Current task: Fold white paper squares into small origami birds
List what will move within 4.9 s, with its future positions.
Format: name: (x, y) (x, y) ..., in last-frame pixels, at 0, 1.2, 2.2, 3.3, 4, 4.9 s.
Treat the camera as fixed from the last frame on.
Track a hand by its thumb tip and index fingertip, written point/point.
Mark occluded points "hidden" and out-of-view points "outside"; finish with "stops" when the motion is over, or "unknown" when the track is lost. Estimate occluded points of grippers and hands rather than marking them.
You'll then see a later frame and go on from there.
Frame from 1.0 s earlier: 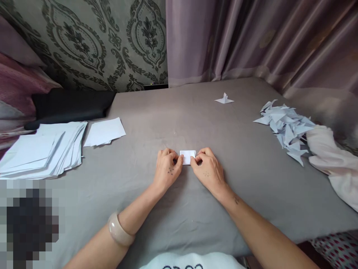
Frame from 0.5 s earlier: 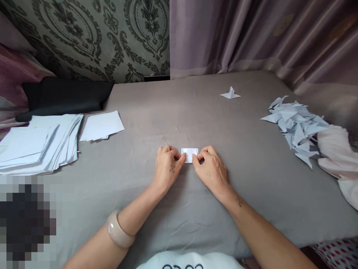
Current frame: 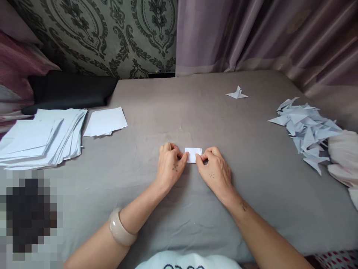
left hand: (186, 153)/(183, 161) (188, 159)/(191, 157) (188, 158)/(189, 159) (198, 155)/(195, 148) (202, 152)/(198, 150) (200, 154)/(198, 154)
right hand: (198, 156)/(202, 163) (203, 165)/(191, 163) (188, 181)/(195, 171) (201, 160)/(205, 154) (190, 161)/(196, 152) (200, 156)/(200, 154)

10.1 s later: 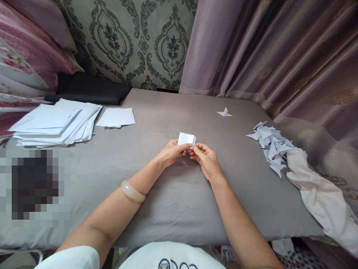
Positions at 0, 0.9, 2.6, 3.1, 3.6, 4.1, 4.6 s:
white paper square with creases: (186, 140) (186, 141) (185, 136) (192, 144) (188, 150) stops
left hand: (193, 146)/(190, 147) (193, 148)/(190, 150) (194, 142)/(191, 142) (195, 148)/(191, 153) (184, 147)/(181, 151) (181, 153)/(186, 150) (184, 153)/(186, 153)
right hand: (193, 146)/(193, 147) (191, 148)/(192, 149) (320, 163)/(281, 155) (197, 146)/(199, 141) (195, 153)/(191, 149) stops

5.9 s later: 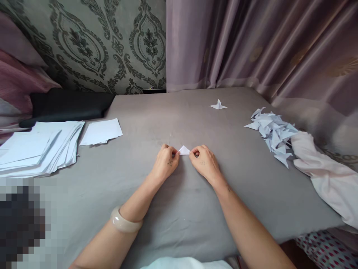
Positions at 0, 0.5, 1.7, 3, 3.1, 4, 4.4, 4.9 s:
left hand: (178, 153)/(178, 156) (177, 153)/(176, 156) (177, 152)/(181, 154) (176, 153)/(177, 152) (177, 153)/(178, 152) (178, 156)/(182, 154) (181, 153)/(180, 151) (179, 151)/(178, 148)
right hand: (193, 153)/(192, 155) (193, 151)/(192, 153) (197, 154)/(188, 151) (182, 162)/(179, 155) (185, 162)/(179, 156) (188, 157)/(184, 155) (187, 158)/(181, 156) (185, 153)/(189, 147)

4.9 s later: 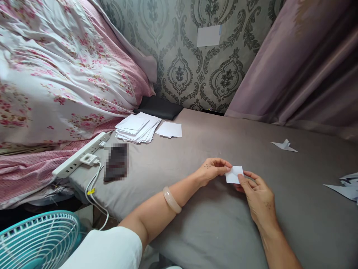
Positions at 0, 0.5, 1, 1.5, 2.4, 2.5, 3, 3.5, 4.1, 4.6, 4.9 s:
white paper square with creases: (234, 175) (235, 174) (238, 175) (239, 170) (237, 166) (236, 166) (234, 174) (232, 177) (219, 167) stops
left hand: (233, 170)/(231, 167) (233, 169)/(232, 166) (245, 188)/(242, 172) (238, 173)/(240, 165) (236, 167)/(234, 160) (236, 167)/(234, 160) (242, 180)/(239, 171) (232, 174)/(228, 173) (217, 163)/(209, 168) (218, 174)/(221, 171) (218, 181)/(219, 181)
right hand: (238, 175)/(241, 172) (236, 177)/(236, 180) (245, 173)/(242, 185) (248, 175)/(242, 182) (240, 176)/(238, 179) (238, 177)/(241, 175) (241, 179)/(237, 175) (240, 176)/(243, 170) (229, 181)/(224, 175) (230, 185)/(225, 179) (231, 186)/(227, 179)

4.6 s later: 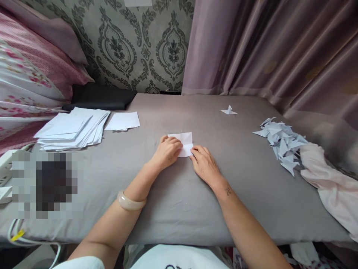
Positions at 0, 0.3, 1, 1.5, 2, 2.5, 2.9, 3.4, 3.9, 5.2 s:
left hand: (180, 150)/(182, 147) (181, 156)/(183, 156) (186, 152)/(184, 154) (185, 150)/(182, 151) (184, 149)/(183, 150) (184, 149)/(182, 150) (184, 149)/(183, 149) (183, 149)/(182, 148) (182, 153)/(183, 152) (186, 148)/(185, 150)
right hand: (192, 156)/(188, 153) (193, 157)/(189, 152) (194, 155)/(191, 156) (194, 153)/(192, 155) (193, 152)/(193, 155) (193, 152)/(194, 155) (198, 153)/(200, 151) (190, 151)/(185, 151) (195, 155)/(191, 154) (197, 151)/(196, 153)

